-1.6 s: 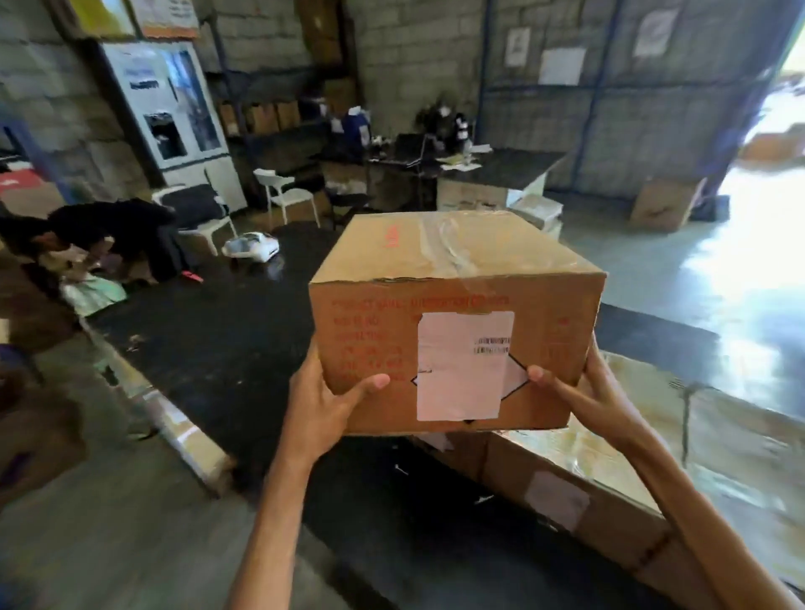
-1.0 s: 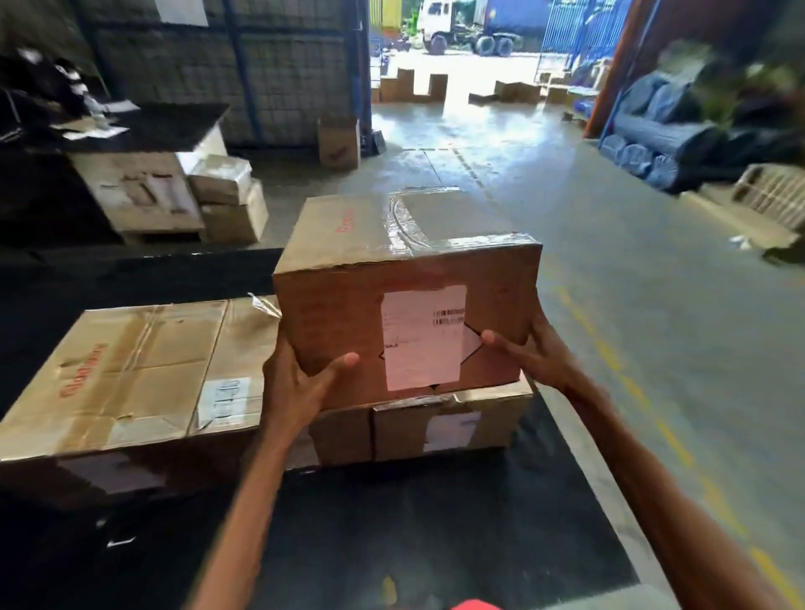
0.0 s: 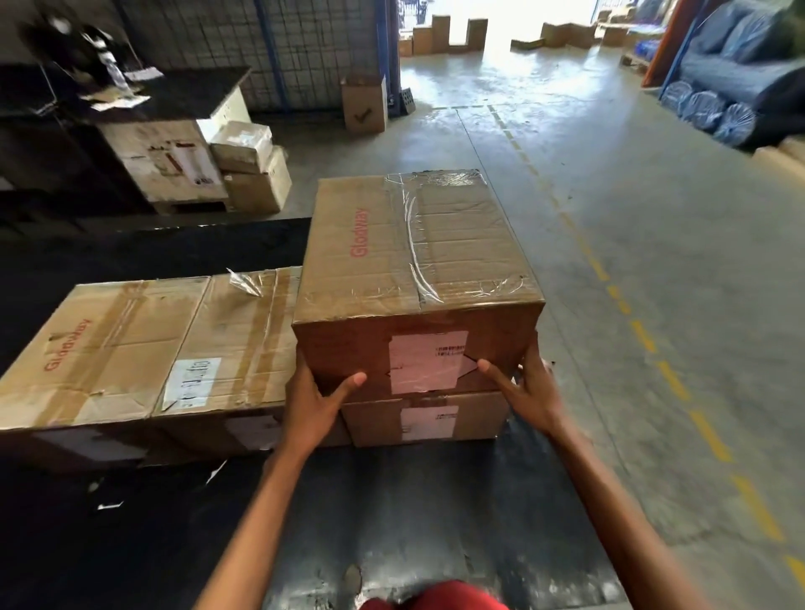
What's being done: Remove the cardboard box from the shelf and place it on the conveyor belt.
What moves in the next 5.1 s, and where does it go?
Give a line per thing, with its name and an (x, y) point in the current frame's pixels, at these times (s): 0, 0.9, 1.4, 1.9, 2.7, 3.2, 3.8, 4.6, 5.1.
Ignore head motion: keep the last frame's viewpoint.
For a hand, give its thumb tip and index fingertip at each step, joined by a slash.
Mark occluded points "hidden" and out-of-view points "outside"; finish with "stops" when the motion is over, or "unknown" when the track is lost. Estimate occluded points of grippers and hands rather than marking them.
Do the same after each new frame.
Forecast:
cardboard box with wrinkled clear tape and white label: (415, 287) (320, 344) stops
left hand: (363, 373)/(326, 337) outside unknown
right hand: (477, 357)/(515, 315) (5, 517)/(11, 433) unknown

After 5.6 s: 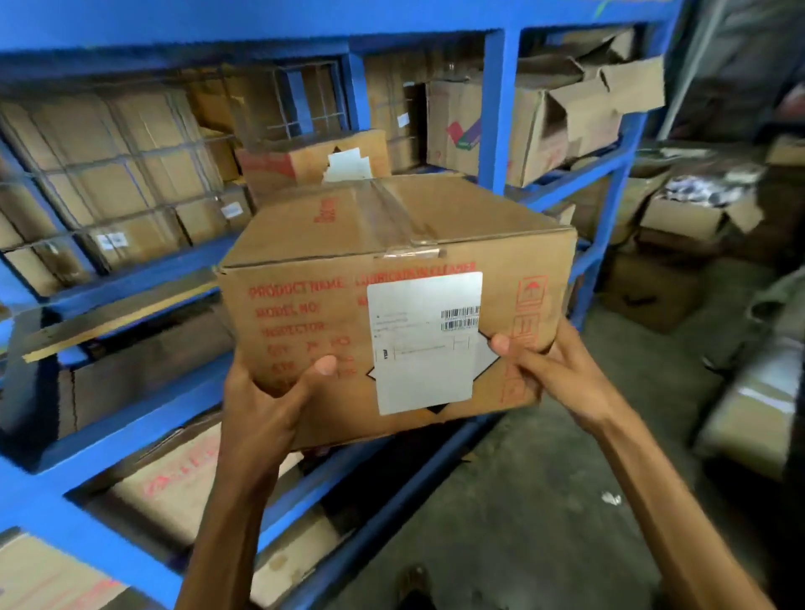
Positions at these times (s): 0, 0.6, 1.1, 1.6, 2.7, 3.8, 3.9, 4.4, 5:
cardboard box with neat rectangular white label: (396, 314) outside outside hidden hidden hidden hidden hidden hidden
left hand: (329, 365)/(296, 327) (720, 380)/(670, 349) outside outside outside outside outside (569, 366)/(566, 330) (414, 312)/(383, 283)
right hand: (489, 344)/(500, 306) outside unknown

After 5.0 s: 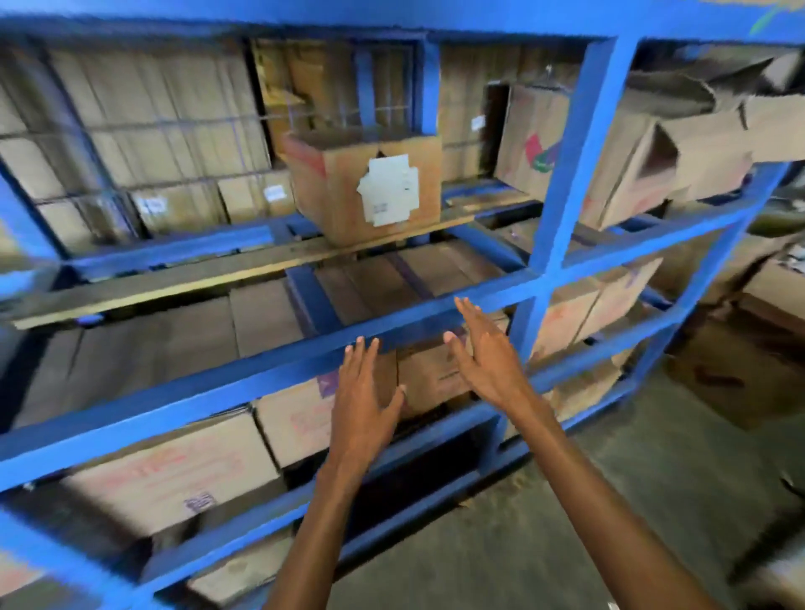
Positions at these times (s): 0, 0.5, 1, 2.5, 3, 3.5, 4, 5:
cardboard box with overlapping white labels: (365, 184) (365, 184) (369, 177) (387, 189) (383, 195) (422, 204) (644, 314) hidden
left hand: (400, 384)/(372, 338) (361, 266)/(343, 248) (358, 212)/(337, 197) (381, 202)/(345, 158) (406, 203)/(397, 144) (437, 223)/(379, 137) (563, 347)/(513, 236) outside
right hand: (450, 335)/(459, 299) (419, 232)/(428, 210) (428, 160)/(429, 166) (437, 218)/(408, 209) (413, 232)/(392, 233) (467, 240)/(464, 232) (690, 330)/(711, 287) unknown

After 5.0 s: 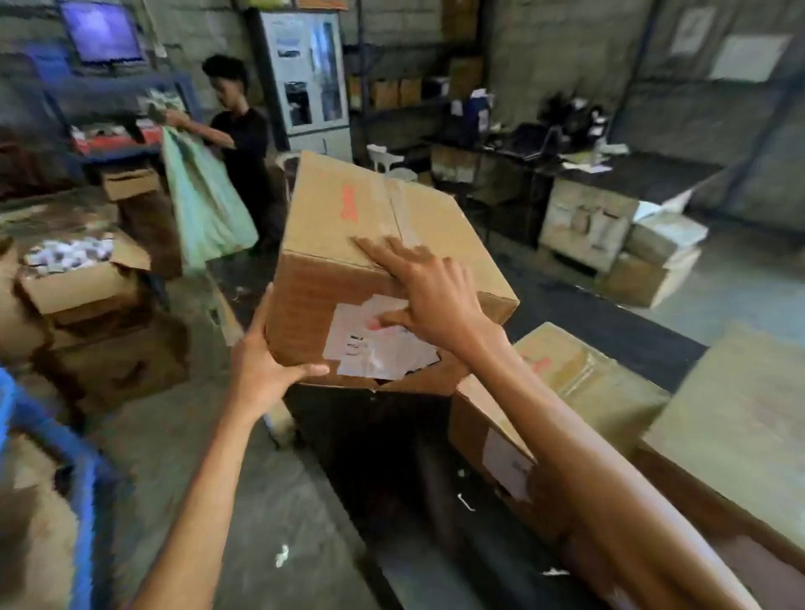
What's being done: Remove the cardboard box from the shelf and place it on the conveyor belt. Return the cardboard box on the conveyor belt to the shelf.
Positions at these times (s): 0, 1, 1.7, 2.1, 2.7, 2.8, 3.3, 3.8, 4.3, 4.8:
cardboard box with overlapping white labels: (384, 277) (579, 363) (574, 363) (588, 339) stops
left hand: (335, 373)/(286, 299) (481, 401)/(481, 365) (497, 355)/(494, 306) (587, 401)/(580, 360) outside outside outside outside unknown
right hand: (365, 321)/(362, 228) (519, 378)/(531, 316) (594, 431)/(647, 376) (694, 507)/(746, 475) unknown

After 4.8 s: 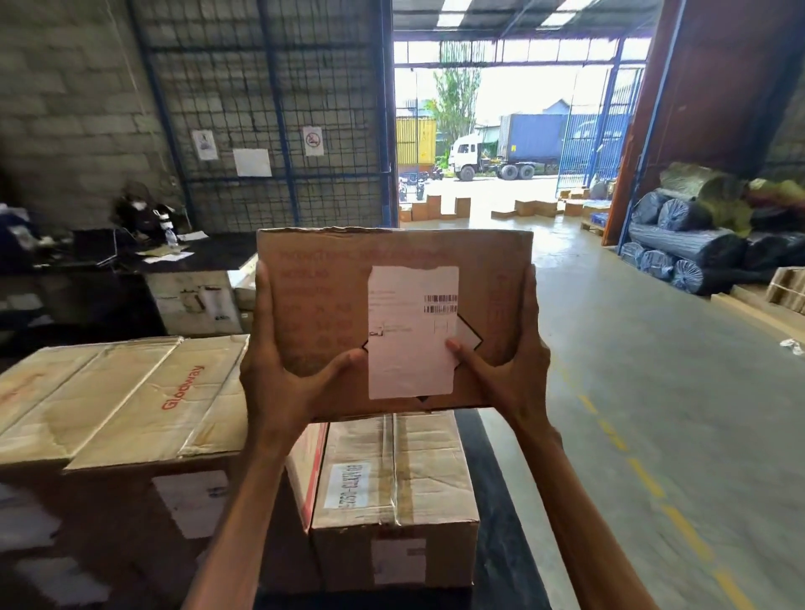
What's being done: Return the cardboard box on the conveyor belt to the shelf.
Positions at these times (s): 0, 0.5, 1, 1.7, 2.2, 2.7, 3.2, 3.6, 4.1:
cardboard box with wrinkled clear tape and white label: (395, 321) (80, 377) hidden hidden hidden hidden hidden hidden hidden
left hand: (366, 352)/(257, 265) (1, 491)/outside unknown
right hand: (454, 335)/(530, 272) (170, 395)/(279, 263) unknown

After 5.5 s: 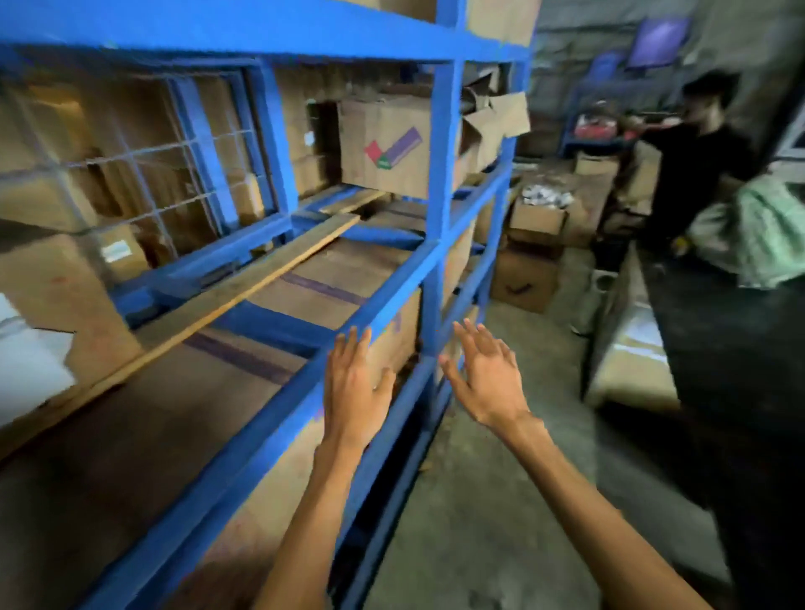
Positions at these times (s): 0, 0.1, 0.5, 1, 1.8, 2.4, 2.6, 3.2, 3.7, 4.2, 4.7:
cardboard box with neat rectangular white label: hidden hidden outside outside outside outside hidden outside (634, 317) (417, 274) (360, 230)
left hand: (385, 370)/(366, 332) (457, 376)/(438, 336) outside outside outside outside outside outside (599, 339)/(479, 223) (384, 316)/(206, 265) (352, 287)/(208, 242)
right hand: (443, 355)/(456, 322) (515, 367)/(530, 337) outside outside unknown

